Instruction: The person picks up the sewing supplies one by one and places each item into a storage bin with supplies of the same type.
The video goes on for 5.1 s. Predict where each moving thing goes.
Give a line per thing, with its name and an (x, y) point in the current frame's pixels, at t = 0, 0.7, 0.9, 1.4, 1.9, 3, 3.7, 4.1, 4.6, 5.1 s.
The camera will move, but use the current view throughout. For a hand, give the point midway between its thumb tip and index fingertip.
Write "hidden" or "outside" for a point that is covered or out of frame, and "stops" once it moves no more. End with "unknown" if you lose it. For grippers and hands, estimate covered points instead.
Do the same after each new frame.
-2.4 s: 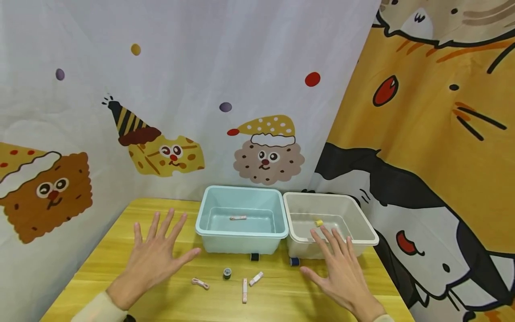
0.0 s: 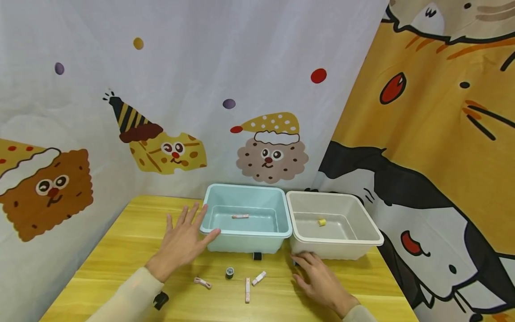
dark blue thread spool: (296, 263) (301, 270) (302, 270) (301, 270) (302, 268) (302, 251) (310, 224) (314, 211) (321, 201) (329, 199)
right hand: (294, 266) (299, 271) (299, 271) (299, 272) (299, 270) (299, 254) (308, 226) (312, 213) (319, 203) (327, 202)

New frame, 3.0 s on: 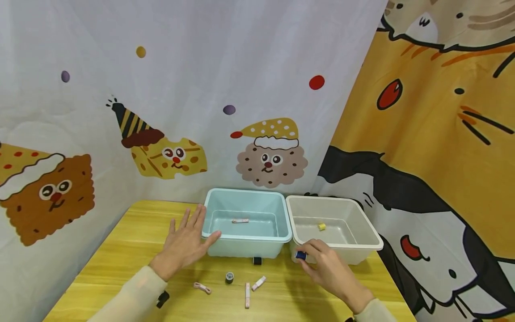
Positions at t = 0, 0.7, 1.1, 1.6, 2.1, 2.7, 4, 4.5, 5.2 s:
dark blue thread spool: (301, 255) (309, 227) (313, 214) (320, 205) (328, 203) (333, 203) (336, 238) stops
right hand: (298, 258) (307, 230) (311, 217) (319, 207) (326, 206) (333, 207) (332, 201) (329, 200) (323, 202)

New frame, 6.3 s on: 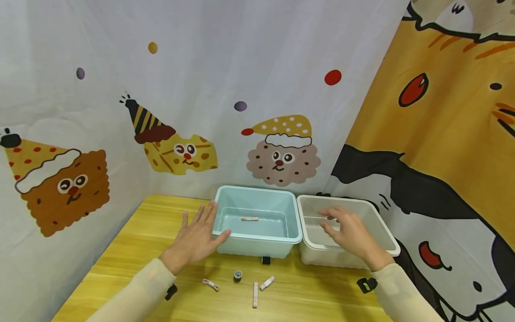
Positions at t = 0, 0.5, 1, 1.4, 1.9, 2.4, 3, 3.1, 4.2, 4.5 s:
right hand: (322, 220) (314, 229) (306, 242) (295, 256) (278, 272) (267, 286) (265, 289) (265, 289) (266, 286) (267, 284)

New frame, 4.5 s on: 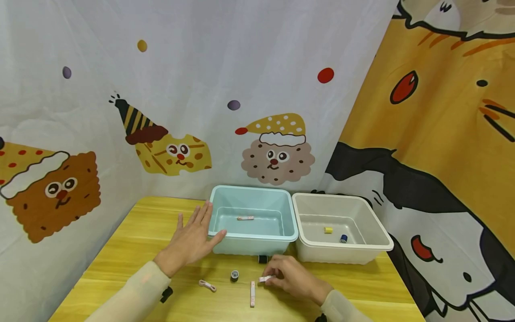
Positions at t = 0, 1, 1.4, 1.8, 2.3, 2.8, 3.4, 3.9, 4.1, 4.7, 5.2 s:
pale pink clip: (266, 279) (267, 270) (265, 267) (263, 261) (261, 247) (260, 228) (260, 211) (260, 198) (259, 195) (262, 191) (265, 219)
right hand: (264, 283) (267, 274) (266, 270) (265, 266) (262, 251) (260, 232) (260, 214) (261, 201) (261, 197) (263, 194) (262, 192)

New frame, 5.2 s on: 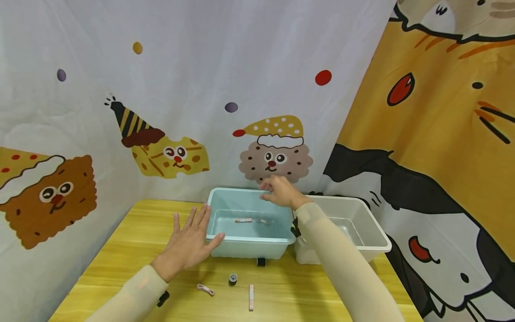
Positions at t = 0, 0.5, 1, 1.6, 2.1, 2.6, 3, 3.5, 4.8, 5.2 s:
right hand: (260, 194) (261, 195) (263, 201) (265, 210) (263, 223) (263, 239) (261, 250) (259, 262) (252, 297) (250, 301)

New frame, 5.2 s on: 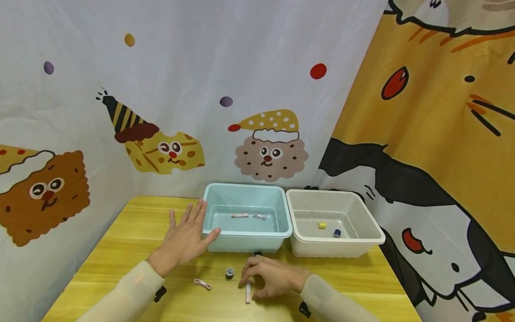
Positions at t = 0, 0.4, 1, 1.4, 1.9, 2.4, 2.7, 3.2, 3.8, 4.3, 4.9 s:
pale pink clip: (248, 291) (248, 289) (248, 288) (249, 288) (249, 284) (249, 277) (247, 272) (242, 267) (241, 246) (241, 226) (237, 210)
right hand: (247, 295) (248, 291) (248, 291) (248, 291) (249, 287) (250, 280) (249, 275) (245, 269) (243, 250) (243, 229) (240, 213)

